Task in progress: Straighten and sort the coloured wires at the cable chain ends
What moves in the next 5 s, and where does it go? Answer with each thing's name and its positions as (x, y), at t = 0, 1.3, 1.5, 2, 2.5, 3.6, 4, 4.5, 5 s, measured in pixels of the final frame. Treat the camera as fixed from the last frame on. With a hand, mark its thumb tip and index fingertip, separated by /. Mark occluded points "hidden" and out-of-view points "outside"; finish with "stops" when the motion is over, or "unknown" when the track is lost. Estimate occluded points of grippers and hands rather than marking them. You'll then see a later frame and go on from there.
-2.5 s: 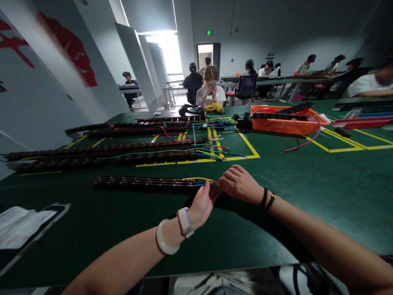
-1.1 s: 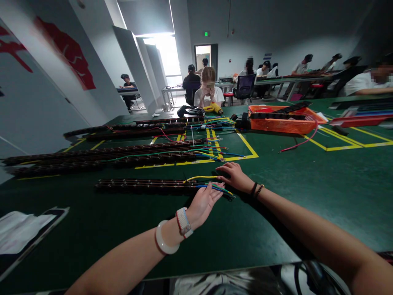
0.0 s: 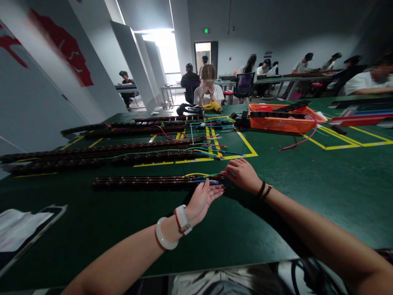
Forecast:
blue wire: (210, 183) (210, 182) (210, 181) (210, 181) (210, 181) (206, 181) (204, 180) (202, 180) (201, 183)
left hand: (209, 179)/(215, 184) (212, 180)/(215, 184) (211, 180)/(215, 184) (214, 183)/(215, 190) (217, 184)/(217, 191) (217, 183)/(221, 191) (213, 180)/(222, 187) (210, 180)/(213, 180) (212, 176)/(213, 180)
right hand: (222, 175)/(228, 176) (222, 201)/(229, 194) (222, 193)/(229, 192) (223, 188)/(228, 188) (222, 173)/(223, 172) (211, 183)/(213, 181) (211, 181)/(214, 183) (215, 180)/(213, 181) (215, 185)/(208, 183)

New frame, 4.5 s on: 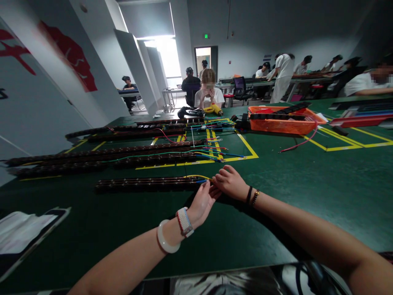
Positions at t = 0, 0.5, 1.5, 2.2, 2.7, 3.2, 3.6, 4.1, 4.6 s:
green wire: hidden hidden (207, 183) (212, 184) (211, 183) (209, 182) (210, 180) (208, 175) (208, 177)
blue wire: (203, 182) (202, 184) (205, 185) (213, 186) stops
right hand: (216, 182)/(214, 183) (216, 187)/(209, 184) (222, 185)/(226, 186) (218, 173)/(220, 175) (222, 175)/(218, 172) (223, 191)/(227, 190) (223, 182)/(231, 184) (220, 175)/(225, 177) (222, 180)/(225, 181)

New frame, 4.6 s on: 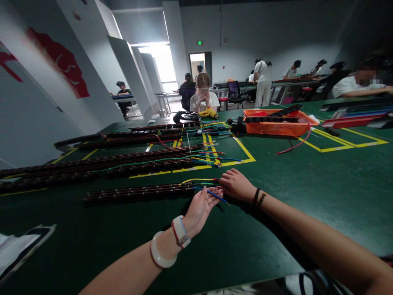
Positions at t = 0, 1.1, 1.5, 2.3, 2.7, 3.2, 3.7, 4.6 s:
blue wire: (211, 193) (204, 189) (204, 189) (199, 188) (197, 188) (196, 192) (196, 192) (206, 191)
left hand: (208, 186)/(216, 188) (220, 195)/(221, 203) (226, 199)/(224, 207) (225, 198)/(223, 207) (209, 188)/(217, 190) (206, 185)/(211, 188) (205, 184)/(213, 188) (204, 184)/(214, 189)
right hand: (220, 187)/(223, 187) (219, 194)/(222, 193) (219, 196)/(224, 194) (205, 194)/(209, 187) (206, 188)/(212, 189) (210, 194)/(206, 192) (216, 199)/(211, 189) (219, 188)/(223, 189)

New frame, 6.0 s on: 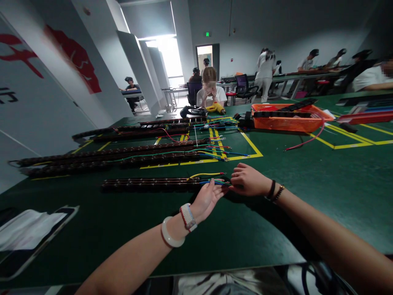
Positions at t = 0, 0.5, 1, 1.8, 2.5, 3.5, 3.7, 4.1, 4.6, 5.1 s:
blue wire: (216, 184) (218, 185) (218, 186) (216, 184) (213, 184) (213, 184) (213, 184) (212, 183) (211, 183) (207, 181)
left hand: (215, 179)/(223, 181) (214, 177)/(225, 184) (214, 179)/(224, 185) (216, 179)/(223, 189) (231, 190)/(232, 206) (233, 191)/(232, 205) (233, 191)/(232, 205) (234, 191)/(233, 207) (231, 189)/(231, 201) (217, 178)/(223, 180)
right hand: (230, 189)/(238, 188) (230, 177)/(236, 178) (228, 181)/(235, 181) (230, 190)/(239, 192) (229, 180)/(233, 176) (227, 180)/(230, 174) (222, 185)/(220, 171) (218, 187)/(216, 180) (217, 184)/(219, 182) (219, 183)/(217, 182)

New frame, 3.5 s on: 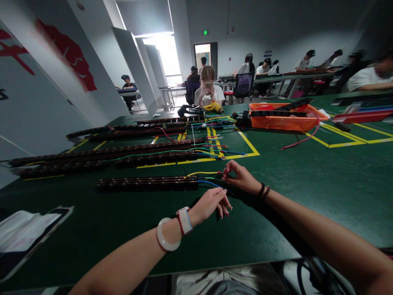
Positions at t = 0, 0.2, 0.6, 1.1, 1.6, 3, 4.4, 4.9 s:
blue wire: (211, 183) (211, 183) (208, 181) (208, 182) (203, 180) (202, 181) (212, 182) (213, 183)
left hand: (229, 189)/(228, 204) (230, 190)/(229, 204) (230, 190)/(229, 205) (228, 188)/(227, 199) (213, 177)/(220, 179) (211, 174)/(219, 180) (214, 177)/(222, 181) (213, 176)/(221, 183)
right hand: (224, 178)/(227, 173) (219, 184)/(217, 170) (215, 186)/(213, 179) (214, 183)/(216, 181) (216, 181)/(214, 181) (221, 185)/(224, 184) (226, 188)/(228, 188) (225, 180)/(232, 182)

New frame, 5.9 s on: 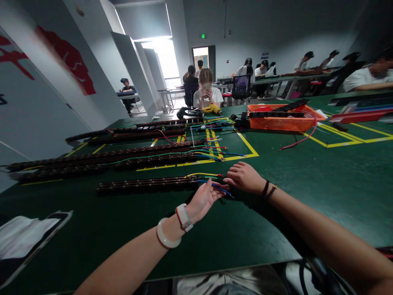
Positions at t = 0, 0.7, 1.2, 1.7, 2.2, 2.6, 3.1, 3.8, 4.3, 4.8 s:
blue wire: (214, 187) (209, 182) (209, 182) (209, 182) (209, 182) (207, 183) (205, 181) (204, 183) (202, 184) (214, 184)
left hand: (211, 178)/(220, 185) (224, 185)/(226, 195) (228, 188)/(227, 199) (229, 189)/(228, 199) (229, 190)/(228, 199) (228, 190)/(228, 198) (216, 181)/(222, 185) (212, 178)/(218, 179) (211, 177)/(218, 181) (209, 177)/(216, 182)
right hand: (224, 182)/(231, 181) (225, 186)/(230, 187) (224, 188)/(228, 189) (223, 179)/(227, 181) (215, 182)/(213, 174) (212, 184)/(215, 182) (214, 183)/(217, 183) (218, 185)/(211, 184) (222, 192)/(219, 183) (221, 176)/(223, 177)

